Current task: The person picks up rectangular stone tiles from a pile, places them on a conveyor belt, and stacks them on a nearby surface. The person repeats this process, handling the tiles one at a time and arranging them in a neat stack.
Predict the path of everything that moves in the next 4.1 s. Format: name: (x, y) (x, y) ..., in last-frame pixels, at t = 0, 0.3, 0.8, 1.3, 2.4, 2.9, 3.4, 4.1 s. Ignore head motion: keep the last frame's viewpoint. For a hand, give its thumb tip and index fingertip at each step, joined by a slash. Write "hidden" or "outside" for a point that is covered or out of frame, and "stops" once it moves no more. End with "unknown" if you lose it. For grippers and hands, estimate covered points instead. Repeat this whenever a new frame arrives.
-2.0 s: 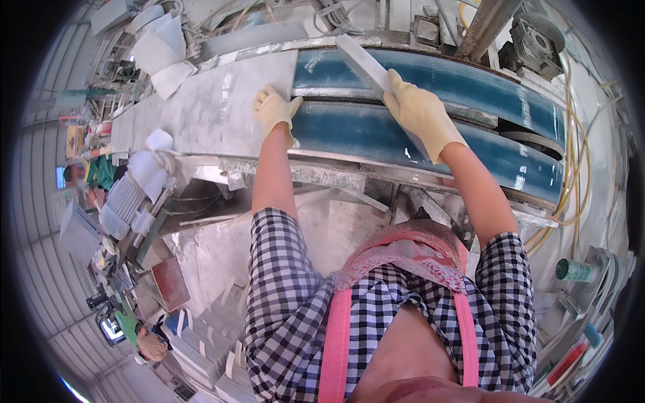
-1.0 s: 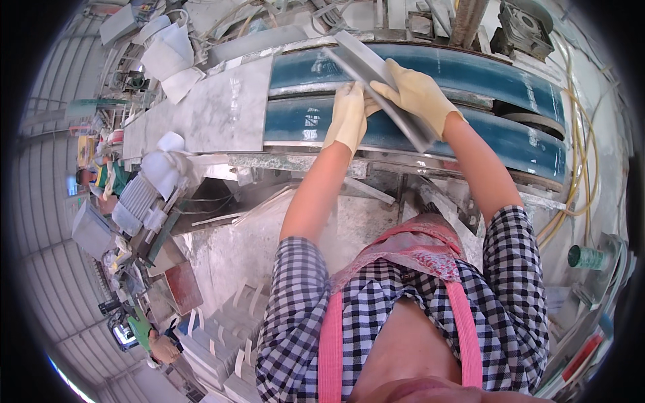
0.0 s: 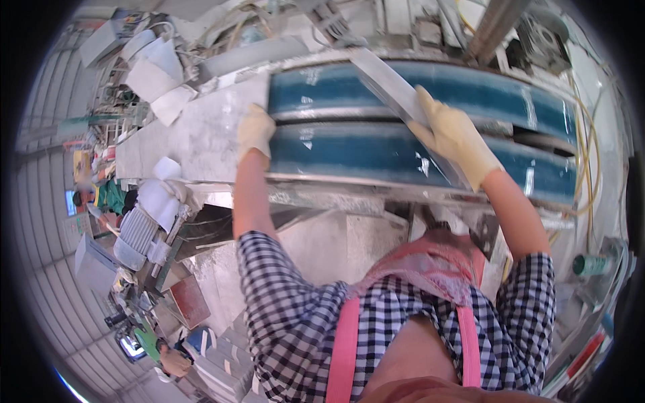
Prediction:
stack of grey marble tiles: (405, 106) (413, 108) (413, 111) (409, 109) (440, 160) (442, 160) (386, 214) (292, 343)
rectangular marble tile: (254, 123) (307, 127) (416, 140) hidden hidden hidden hidden hidden
left hand: (262, 115)/(252, 113) (279, 112)/(283, 108) (389, 115)/(395, 107) (328, 210)/(331, 196) (379, 167)/(359, 125) (385, 168)/(366, 123) (325, 228)/(313, 181) (284, 371)/(281, 347)
right hand: (414, 123)/(422, 89) (411, 115)/(422, 95) (400, 127)/(421, 94) (407, 108)/(416, 88) (499, 184)/(530, 135) (489, 189)/(508, 142) (445, 241)/(468, 211) (310, 332)/(314, 307)

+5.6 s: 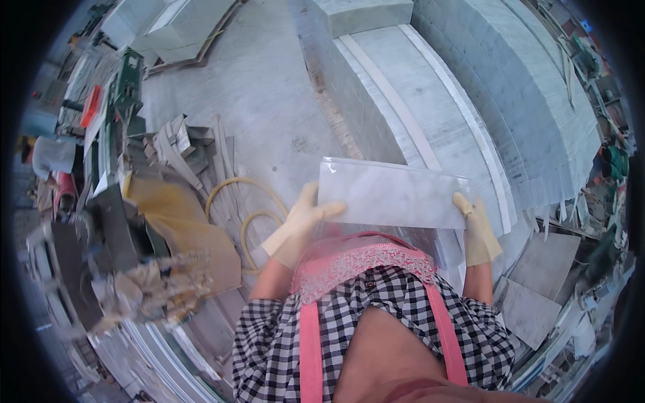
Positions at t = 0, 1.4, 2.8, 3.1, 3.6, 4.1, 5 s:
stack of grey marble tiles: (393, 195) outside (383, 36) (376, 24) outside outside outside
left hand: (342, 205)/(328, 184) (347, 51)/(337, 49) (343, 73)/(322, 56) (363, 67)/(331, 63) (374, 42)/(373, 47) (351, 51)/(349, 51) (349, 71)/(347, 79)
right hand: (456, 196)/(454, 187) (416, 19)/(415, 10) (428, 14)/(425, 30) (426, 15)/(424, 31) (451, 2)/(446, 17) (467, 17)/(470, 25) (440, 207)/(434, 206)

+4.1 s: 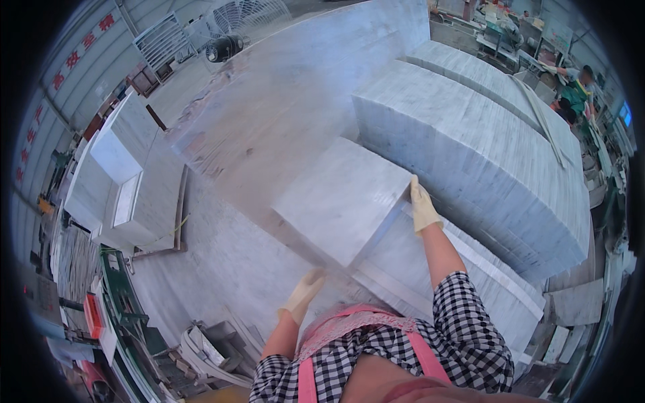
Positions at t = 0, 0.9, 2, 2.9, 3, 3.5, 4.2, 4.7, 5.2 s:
left hand: (323, 280)/(320, 269) (325, 278)/(325, 279) (468, 360)/(471, 355) (478, 354)/(486, 348) (490, 345)/(488, 346) (530, 386)/(516, 394) (567, 310)/(562, 312) (577, 264)/(574, 262) (608, 227)/(606, 226)
right hand: (408, 185)/(410, 176) (434, 362)/(430, 358) outside outside outside outside (493, 399)/(491, 398) (525, 362)/(518, 364) (571, 309)/(564, 312)

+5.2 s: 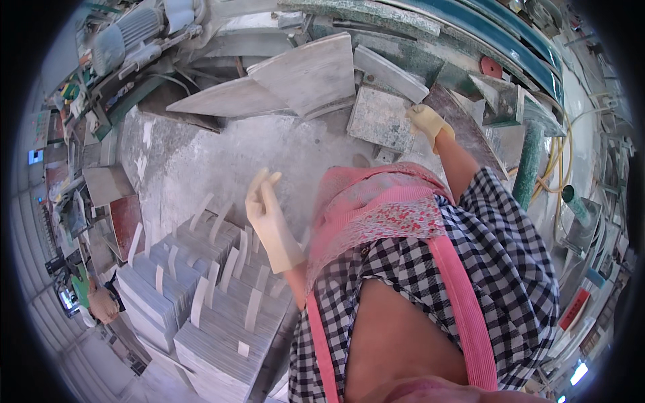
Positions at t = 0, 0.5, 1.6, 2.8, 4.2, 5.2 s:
left hand: (267, 187)/(266, 175) (302, 34)/(306, 32) (299, 2)/outside outside outside (297, 9)/(283, 2)
right hand: (405, 116)/(407, 122) (469, 98)/(458, 104) outside (374, 1)/outside outside outside

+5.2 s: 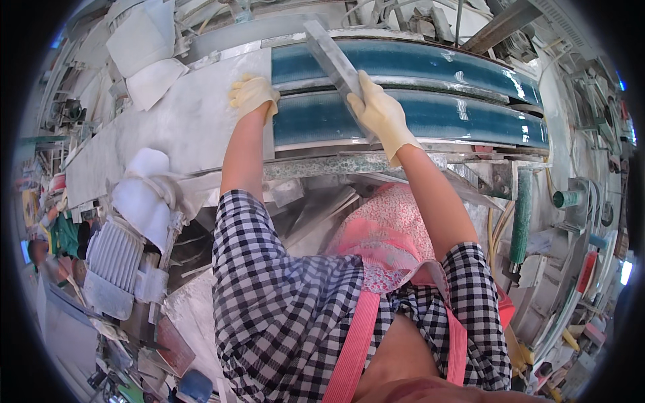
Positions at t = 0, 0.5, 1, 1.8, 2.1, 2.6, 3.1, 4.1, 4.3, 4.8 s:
stack of grey marble tiles: (341, 76) (348, 74) (347, 80) (361, 82) (365, 81) (369, 91) (347, 120) (360, 129) (364, 134) (371, 136)
rectangular marble tile: (258, 103) (319, 90) hidden hidden hidden hidden hidden hidden hidden hidden
rectangular marble tile: hidden (223, 115) (223, 115) (302, 98) hidden hidden hidden hidden hidden hidden
left hand: (272, 93)/(249, 82) (302, 77)/(303, 75) (240, 103)/(217, 94) (281, 91)/(287, 86) (342, 71)/(351, 73) (349, 51)/(352, 45) (316, 137)/(311, 93) (303, 149)/(289, 115) (303, 151)/(264, 123) (301, 165)/(296, 124)
right hand: (352, 96)/(363, 75) (345, 96)/(366, 73) (354, 100)/(371, 73) (368, 99)/(383, 82) (361, 112)/(385, 80) (378, 120)/(394, 92) (400, 135)/(380, 92) (417, 150)/(430, 106) (423, 163)/(429, 123) (421, 166)/(433, 142)

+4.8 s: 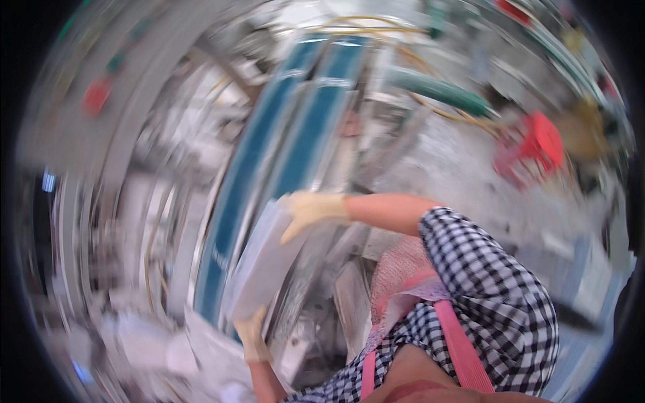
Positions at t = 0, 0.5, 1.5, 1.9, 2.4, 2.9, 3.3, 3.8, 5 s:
stack of grey marble tiles: (262, 262) (387, 191) (567, 229) (600, 237) (616, 223) hidden hidden hidden hidden
left hand: (264, 309)/(243, 296) (328, 207)/(318, 196) (585, 178)/(575, 186) (609, 194)/(602, 201) (619, 188)/(614, 198) (625, 222)/(620, 223) (626, 238)/(626, 232) (624, 248)/(621, 240) (630, 233)/(624, 238)
right hand: (286, 244)/(285, 216) (437, 175)/(428, 181) (558, 304)/(541, 304) (599, 298)/(585, 302) (621, 262)/(610, 279) unknown

